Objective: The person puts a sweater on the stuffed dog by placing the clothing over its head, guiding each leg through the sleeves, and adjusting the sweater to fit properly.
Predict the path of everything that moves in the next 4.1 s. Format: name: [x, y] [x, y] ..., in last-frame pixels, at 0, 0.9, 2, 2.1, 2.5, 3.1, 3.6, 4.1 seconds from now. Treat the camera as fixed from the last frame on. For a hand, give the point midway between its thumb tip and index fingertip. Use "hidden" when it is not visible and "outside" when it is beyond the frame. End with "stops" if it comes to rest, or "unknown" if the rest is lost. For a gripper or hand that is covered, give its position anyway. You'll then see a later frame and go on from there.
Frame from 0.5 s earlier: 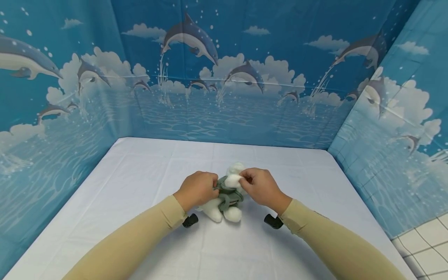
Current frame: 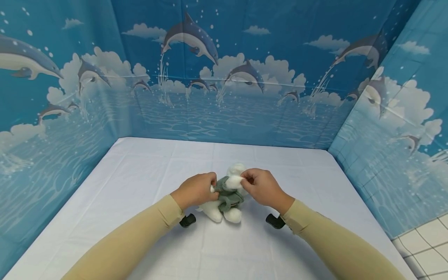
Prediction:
white stuffed dog: [227, 194] [230, 195] [231, 199] [231, 199] [230, 197] [227, 195] [225, 190] [227, 183]
small green sweater: [227, 195] [229, 192] [231, 197] [231, 197] [229, 197] [223, 197] [218, 195] [224, 199]
left hand: [224, 193] [232, 193] [229, 197] [228, 198] [225, 199] [218, 199] [224, 185] [234, 170]
right hand: [247, 181] [237, 184] [242, 200] [242, 200] [243, 189] [258, 169] [254, 171] [249, 168]

